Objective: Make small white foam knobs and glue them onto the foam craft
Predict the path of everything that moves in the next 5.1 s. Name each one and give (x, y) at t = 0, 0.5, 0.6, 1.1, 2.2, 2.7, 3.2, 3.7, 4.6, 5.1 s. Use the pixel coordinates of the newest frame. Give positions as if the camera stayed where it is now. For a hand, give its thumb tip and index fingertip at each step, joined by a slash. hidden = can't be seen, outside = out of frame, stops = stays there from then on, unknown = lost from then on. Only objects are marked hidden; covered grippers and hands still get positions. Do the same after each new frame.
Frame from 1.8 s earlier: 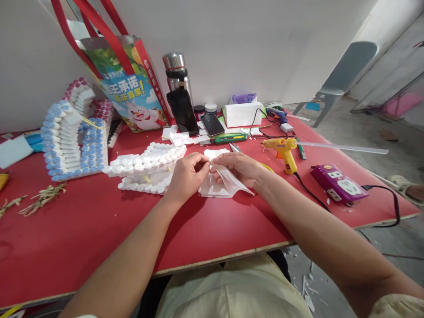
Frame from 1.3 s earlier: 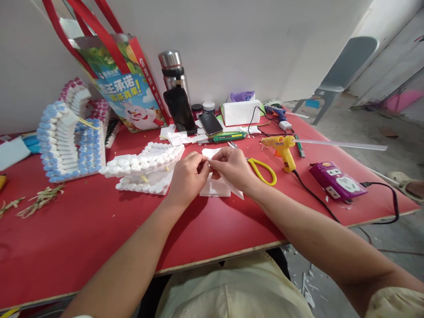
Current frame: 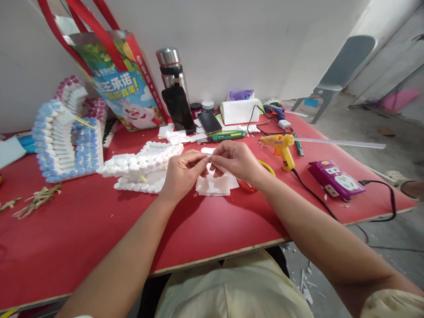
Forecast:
thin white foam sheet: (221, 174) (220, 165) (224, 165) (208, 163) (223, 178) (226, 178) (229, 178) (230, 179) (226, 180) (229, 176)
left hand: (211, 160)/(214, 162) (209, 157)/(210, 159) (206, 155)/(207, 157) (208, 157)/(208, 160) (208, 160)/(210, 161) (207, 160)/(213, 160) (213, 162)/(216, 158) (213, 159)/(212, 162) (209, 160)/(214, 157) (215, 160)/(218, 155)
right hand: (209, 158)/(217, 160) (209, 149)/(216, 157) (212, 141)/(217, 155) (209, 162)/(217, 162) (209, 159)/(216, 162) (210, 157)/(215, 160) (206, 160)/(215, 162) (209, 161)/(216, 162) (206, 156)/(214, 159) (208, 161)/(214, 161)

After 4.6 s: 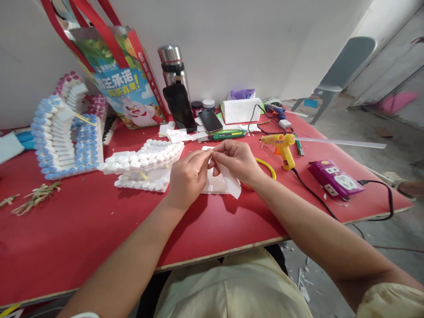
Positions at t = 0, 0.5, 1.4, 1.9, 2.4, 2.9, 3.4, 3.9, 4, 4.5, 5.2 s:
thin white foam sheet: (227, 178) (230, 174) (231, 174) (229, 174) (229, 171) (228, 172) (224, 171) (224, 170) (224, 167) (232, 166) (219, 155)
left hand: (211, 158)/(215, 155) (216, 158)/(220, 153) (215, 160)/(218, 156) (214, 160)/(220, 163) (215, 159)/(218, 163) (214, 155)/(214, 161) (210, 157)/(212, 154) (215, 157)/(218, 155) stops

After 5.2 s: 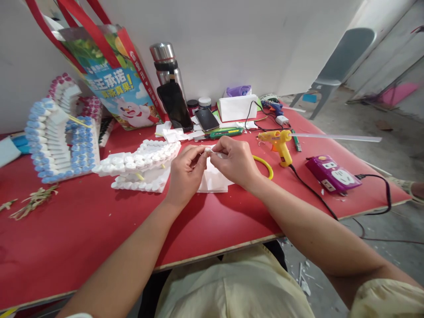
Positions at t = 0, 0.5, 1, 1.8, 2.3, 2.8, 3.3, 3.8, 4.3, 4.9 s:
thin white foam sheet: (213, 154) (208, 152) (208, 156) (221, 160) (220, 163) (213, 155) (205, 155) (205, 155) (213, 165) (215, 162)
left hand: (210, 154)/(212, 154) (204, 157)/(210, 143) (209, 158)/(213, 152) (210, 157)/(207, 153) (208, 156)/(206, 154) (210, 155)/(206, 154) (210, 157)/(204, 152) (210, 159)/(204, 157) (212, 163)/(206, 161) (210, 159)/(211, 156)
right hand: (211, 154)/(218, 158) (205, 151)/(212, 156) (207, 156)/(213, 160) (210, 139)/(211, 155) (208, 153)/(211, 155) (208, 155)/(214, 158) (203, 153)/(211, 156) (206, 156)/(211, 160) (206, 162)/(210, 164) (207, 157)/(215, 156)

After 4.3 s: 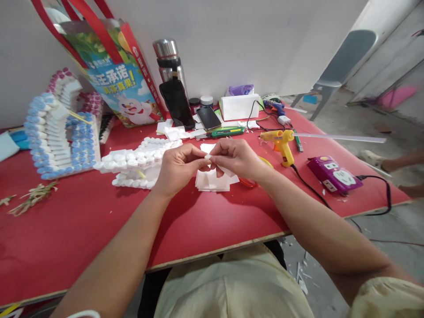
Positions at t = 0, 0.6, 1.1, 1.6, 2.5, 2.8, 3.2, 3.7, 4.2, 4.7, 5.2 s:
thin white foam sheet: (216, 163) (218, 160) (223, 157) (211, 155) (207, 153) (208, 156) (212, 158) (212, 157) (217, 155) (210, 153) (216, 152)
left hand: (215, 161)/(208, 159) (214, 157)/(214, 154) (212, 157)/(207, 156) (214, 157)/(207, 155) (215, 154)/(203, 154) (216, 156)/(205, 157) (215, 157)/(212, 156) (215, 157)/(213, 155) (213, 154)/(210, 152) stops
right hand: (209, 159)/(213, 162) (210, 154)/(218, 154) (214, 139)/(213, 154) (212, 154)/(214, 154) (210, 155)/(215, 158) (210, 157)/(215, 159) (211, 156)/(218, 158) (209, 154)/(217, 155) (214, 140)/(216, 150) (212, 150)/(210, 153) (210, 151)/(213, 153)

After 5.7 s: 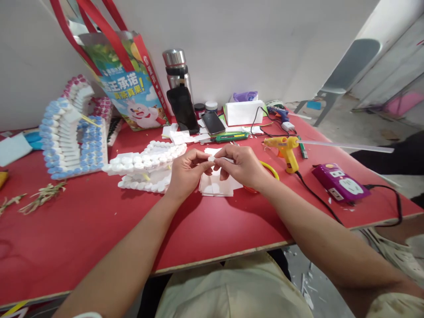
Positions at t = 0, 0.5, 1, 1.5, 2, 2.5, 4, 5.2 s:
right hand: (216, 160)/(217, 165) (217, 159)/(218, 163) (223, 137)/(218, 154) (216, 156)/(213, 161) (219, 162)/(223, 170) (213, 160)/(218, 168) (216, 164)/(217, 169) (215, 155)/(219, 160)

